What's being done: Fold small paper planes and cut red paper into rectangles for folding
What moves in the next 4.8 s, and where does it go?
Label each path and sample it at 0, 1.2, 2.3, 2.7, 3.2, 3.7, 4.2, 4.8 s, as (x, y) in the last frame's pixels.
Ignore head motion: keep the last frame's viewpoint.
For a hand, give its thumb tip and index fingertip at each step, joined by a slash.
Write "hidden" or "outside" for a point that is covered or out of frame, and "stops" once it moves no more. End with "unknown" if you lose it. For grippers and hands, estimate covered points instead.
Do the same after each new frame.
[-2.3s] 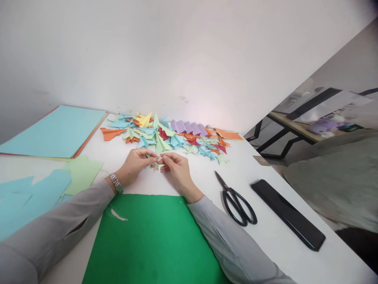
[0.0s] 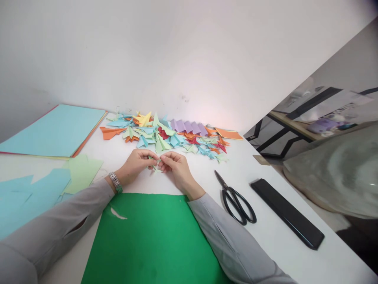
small light green paper plane: (157, 164) (159, 161) (159, 162) (157, 163) (157, 164) (153, 159) (157, 155) (157, 158)
left hand: (159, 163)/(159, 160) (163, 161)/(159, 155) (158, 157)/(157, 157) (160, 158)/(157, 158) (161, 157)/(159, 159) (158, 154)/(156, 152) (157, 153)/(154, 142) (159, 157)/(156, 155)
right hand: (160, 156)/(161, 159) (165, 149)/(165, 159) (160, 155)/(162, 159) (160, 156)/(161, 160) (159, 156)/(160, 161) (156, 158)/(159, 158) (159, 156)/(160, 159) (160, 157)/(159, 159)

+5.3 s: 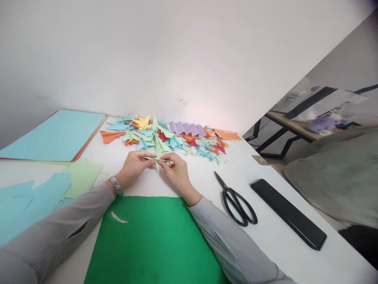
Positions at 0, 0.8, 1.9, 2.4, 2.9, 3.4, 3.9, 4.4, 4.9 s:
small light green paper plane: (158, 161) (158, 159) (162, 159) (164, 159) (165, 159) (165, 160) (165, 164) (162, 167) (161, 167)
left hand: (160, 161)/(157, 157) (155, 158)/(156, 153) (158, 159)/(155, 156) (158, 159)/(155, 157) (160, 161)/(158, 157) (161, 161)/(159, 159) (158, 153)/(158, 159) (159, 158)/(159, 164) (159, 159)/(158, 166)
right hand: (159, 160)/(160, 163) (162, 160)/(161, 161) (161, 158)/(163, 157) (165, 159)/(165, 156) (166, 160)/(167, 156) (162, 161)/(162, 159) (168, 163)/(167, 162) (164, 168)/(164, 167) (163, 168)/(163, 168)

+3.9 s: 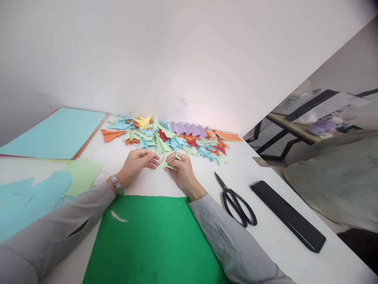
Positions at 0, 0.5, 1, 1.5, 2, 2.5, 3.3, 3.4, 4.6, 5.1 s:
left hand: (159, 153)/(158, 158) (160, 157)/(159, 164) (159, 158)/(158, 165) (159, 159)/(158, 166) (159, 161)/(158, 166) (160, 160)/(158, 165) (160, 157)/(157, 164) (160, 158)/(157, 165) (157, 161)/(156, 162) (158, 163)/(156, 163)
right hand: (169, 163)/(168, 161) (165, 168)/(164, 167) stops

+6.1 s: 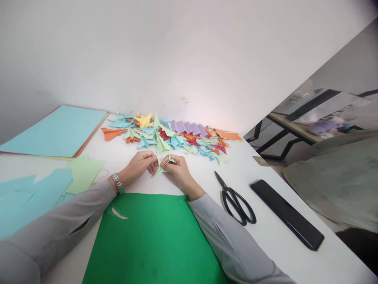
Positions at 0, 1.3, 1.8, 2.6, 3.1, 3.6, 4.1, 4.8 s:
small light green paper plane: (162, 166) (163, 165) (163, 165) (163, 165) (163, 165) (163, 166) (162, 166) (164, 156)
left hand: (158, 159)/(157, 165) (161, 160)/(158, 165) (159, 162)/(158, 162) (161, 161)/(158, 163) (160, 160)/(158, 164) (160, 160)/(158, 165) (160, 156)/(157, 164) (154, 150)/(150, 153)
right hand: (164, 167)/(162, 167) (166, 166)/(164, 166) (166, 166)/(164, 166) (166, 166)/(164, 165) (165, 166)/(163, 166) (165, 166)/(163, 165) (165, 166)/(162, 166) (167, 156)/(164, 152)

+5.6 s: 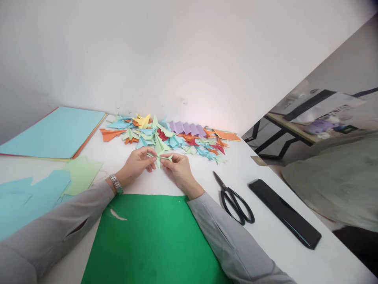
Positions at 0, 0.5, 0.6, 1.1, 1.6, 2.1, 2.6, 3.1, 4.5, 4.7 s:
small light green paper plane: (159, 159) (159, 161) (159, 161) (159, 159) (160, 160) (160, 158) (159, 159) (162, 161) (190, 153) (221, 150)
left hand: (160, 158)/(156, 155) (159, 161)/(157, 158) (159, 162)/(157, 159) (158, 159)/(156, 157) (158, 160)/(156, 159) (157, 157)/(154, 155) (158, 158)/(155, 155) (160, 163)/(156, 161) (154, 151)/(152, 151) (155, 152)/(153, 152)
right hand: (159, 160)/(159, 157) (158, 160)/(158, 157) (158, 160)/(158, 158) (160, 157)/(160, 154) (175, 146)/(169, 153) (166, 152)/(167, 163) (163, 157)/(165, 152) (158, 161)/(159, 160) (192, 153)/(192, 156) (226, 148)/(225, 153)

